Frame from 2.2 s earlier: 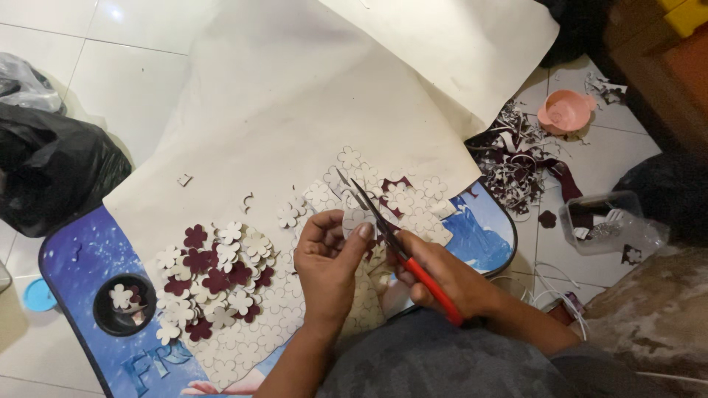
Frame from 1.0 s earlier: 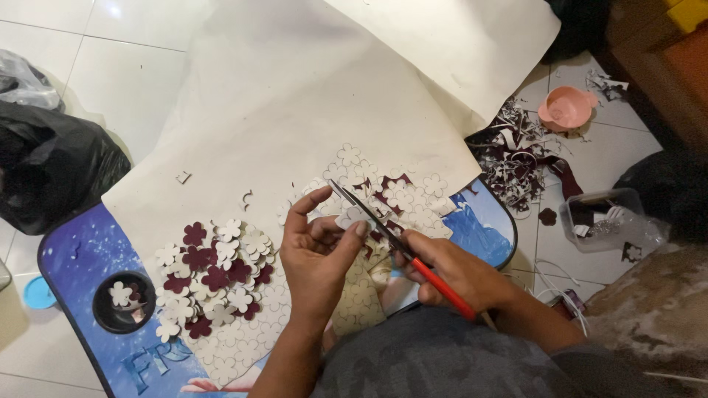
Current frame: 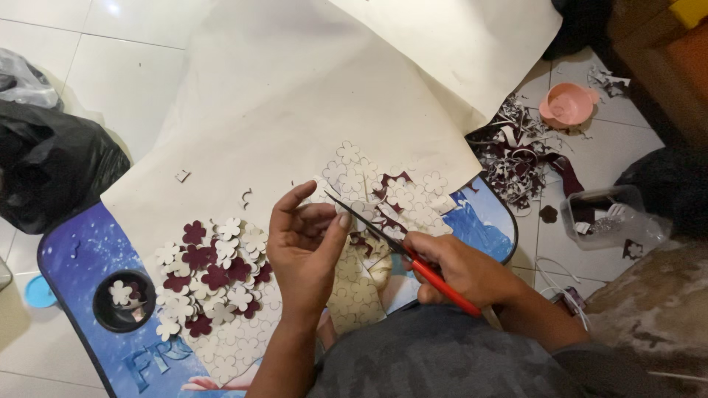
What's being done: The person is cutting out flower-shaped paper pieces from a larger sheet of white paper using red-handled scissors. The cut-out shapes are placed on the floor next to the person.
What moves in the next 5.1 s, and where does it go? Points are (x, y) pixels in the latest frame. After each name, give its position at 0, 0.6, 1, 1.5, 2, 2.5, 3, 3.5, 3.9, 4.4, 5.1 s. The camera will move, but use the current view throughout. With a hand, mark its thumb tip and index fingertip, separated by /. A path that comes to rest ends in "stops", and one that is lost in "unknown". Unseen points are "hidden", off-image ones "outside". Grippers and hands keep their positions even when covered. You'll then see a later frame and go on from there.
small white and maroon paper flower piece: (347, 219) (370, 221) (369, 220) (376, 231) (372, 230) (362, 227) (360, 227) (357, 226) (354, 221) (347, 224) (364, 223)
left hand: (342, 219)/(314, 184) (379, 234)/(368, 219) (378, 232)/(368, 217) (374, 236)/(365, 215) (364, 234)/(355, 210) (354, 229)/(341, 207) (367, 231)/(345, 203) (362, 236)/(339, 204) (351, 228)/(324, 199) (341, 223)/(312, 197) (363, 230)/(345, 209)
right hand: (424, 296)/(407, 269) (423, 281)/(381, 252) (423, 282)/(395, 261) (432, 284)/(395, 253) (432, 285)/(403, 270) (436, 291)/(412, 274) (429, 291)/(401, 267) (433, 290)/(409, 270) (437, 295)/(411, 271) (430, 301)/(412, 273) (425, 290)/(397, 262)

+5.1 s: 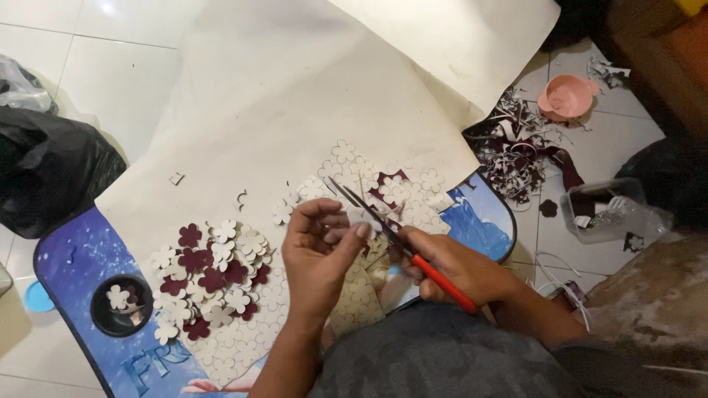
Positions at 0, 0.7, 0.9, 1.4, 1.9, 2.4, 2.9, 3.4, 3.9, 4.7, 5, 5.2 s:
left hand: (361, 228)/(342, 208) (374, 228)/(361, 214) (367, 224)/(355, 212) (372, 233)/(361, 214) (361, 230)/(349, 209) (349, 223)/(331, 199) (355, 229)/(331, 198) (350, 223)/(320, 190) (363, 230)/(332, 190) (345, 223)/(311, 186) (343, 219)/(313, 184) (349, 223)/(320, 188)
right hand: (423, 288)/(396, 260) (416, 283)/(391, 259) (416, 287)/(391, 259) (430, 283)/(403, 261) (429, 285)/(404, 267) (429, 296)/(409, 269) (427, 291)/(400, 266) (422, 290)/(403, 265) (423, 290)/(399, 259) (428, 299)/(410, 269) (425, 298)/(406, 266) (422, 292)/(400, 264)

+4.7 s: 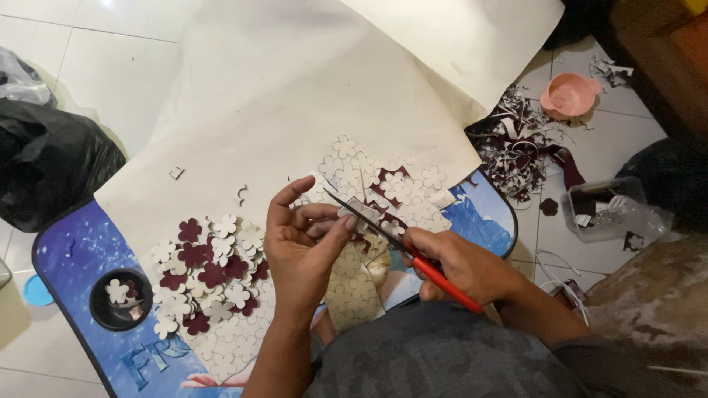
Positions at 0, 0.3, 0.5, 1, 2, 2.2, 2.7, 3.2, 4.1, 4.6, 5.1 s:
small white and maroon paper flower piece: (354, 212) (353, 212) (354, 214) (372, 217) (372, 223) (367, 222) (354, 221) stops
left hand: (346, 220)/(312, 182) (344, 216)/(314, 180) (349, 220)/(321, 184) (378, 229)/(362, 204) (373, 232)/(354, 204) (367, 229)/(348, 199) (353, 223)/(334, 195) (361, 225)/(335, 190) (351, 221)/(319, 182) (357, 226)/(322, 180) (345, 220)/(305, 175)
right hand: (428, 296)/(410, 267) (425, 295)/(406, 263) (422, 289)/(400, 261) (429, 277)/(382, 245) (429, 284)/(402, 258) (430, 282)/(399, 257) (430, 287)/(409, 265) (424, 289)/(400, 257) (429, 294)/(409, 265) (429, 291)/(403, 261) (427, 298)/(410, 264)

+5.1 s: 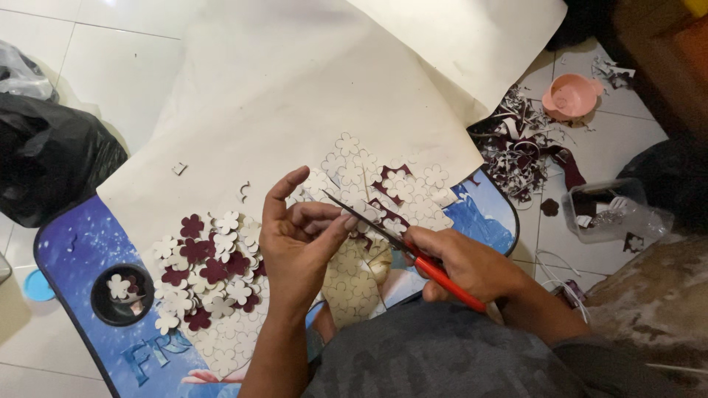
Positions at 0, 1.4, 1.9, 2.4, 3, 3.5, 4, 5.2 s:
small white and maroon paper flower piece: (353, 216) (368, 210) (373, 219) (373, 220) (365, 222) (358, 220) (361, 221) (344, 216)
left hand: (346, 217)/(307, 172) (377, 222)/(361, 205) (372, 223)/(361, 206) (371, 226)/(355, 200) (356, 222)/(341, 196) (345, 214)/(322, 189) (367, 227)/(337, 185) (340, 214)/(307, 177)
right hand: (428, 296)/(411, 263) (415, 280)/(374, 233) (424, 282)/(385, 229) (425, 275)/(396, 255) (430, 284)/(404, 264) (424, 284)/(409, 264) (424, 284)/(400, 252) (423, 294)/(409, 263)

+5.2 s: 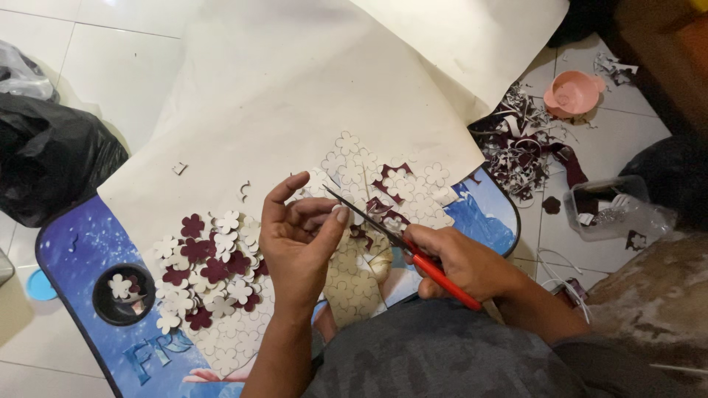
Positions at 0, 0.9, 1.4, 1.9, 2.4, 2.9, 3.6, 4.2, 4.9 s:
red-handled scissors: (402, 245) (401, 237) (397, 233) (401, 234) (403, 236) (403, 239) (409, 231) (418, 211) (409, 224)
small white and maroon paper flower piece: (344, 214) (366, 218) (369, 211) (373, 217) (372, 220) (362, 219) (349, 215) (257, 213) (257, 213)
white paper strip with flower outlines: hidden hidden hidden hidden hidden hidden hidden (331, 218) (318, 194)
left hand: (340, 213)/(307, 176) (368, 225)/(345, 191) (375, 223)/(357, 199) (375, 223)/(366, 205) (371, 226)/(365, 207) (359, 220)/(355, 204) (350, 217)/(344, 201) (295, 195)/(268, 174) (319, 195)/(319, 186)
right hand: (424, 293)/(410, 261) (423, 277)/(393, 253) (418, 278)/(398, 253) (421, 276)/(394, 245) (429, 274)/(400, 251) (428, 282)/(402, 258) (427, 268)/(413, 256) (447, 233)/(412, 237) (424, 256)/(407, 248)

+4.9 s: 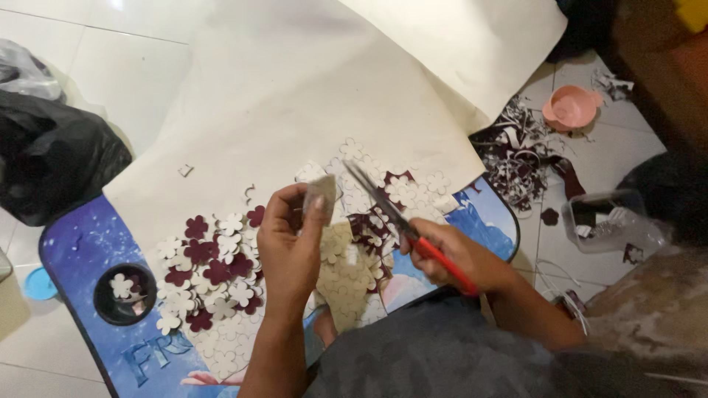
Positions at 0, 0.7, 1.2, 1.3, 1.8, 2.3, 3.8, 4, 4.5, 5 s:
white paper strip with flower outlines: (320, 199) (346, 188) (356, 194) (356, 194) (359, 196) (363, 193) (380, 203) (375, 200) (369, 204) (374, 210)
left hand: (321, 200)/(321, 191) (351, 209)/(344, 192) (362, 214)/(355, 198) (362, 214)/(355, 198) (358, 213)/(349, 193) (355, 214)/(347, 199) (358, 218)/(348, 200) (367, 220)/(358, 202) (377, 222)/(368, 211) (377, 224)/(367, 208)
right hand: (424, 264)/(407, 255) (418, 278)/(392, 249) (418, 279)/(394, 242) (420, 278)/(396, 244) (425, 279)/(396, 255) (428, 280)/(405, 259) (428, 288)/(405, 257) (430, 276)/(396, 257) (428, 277)/(389, 247) (426, 279)/(385, 235)

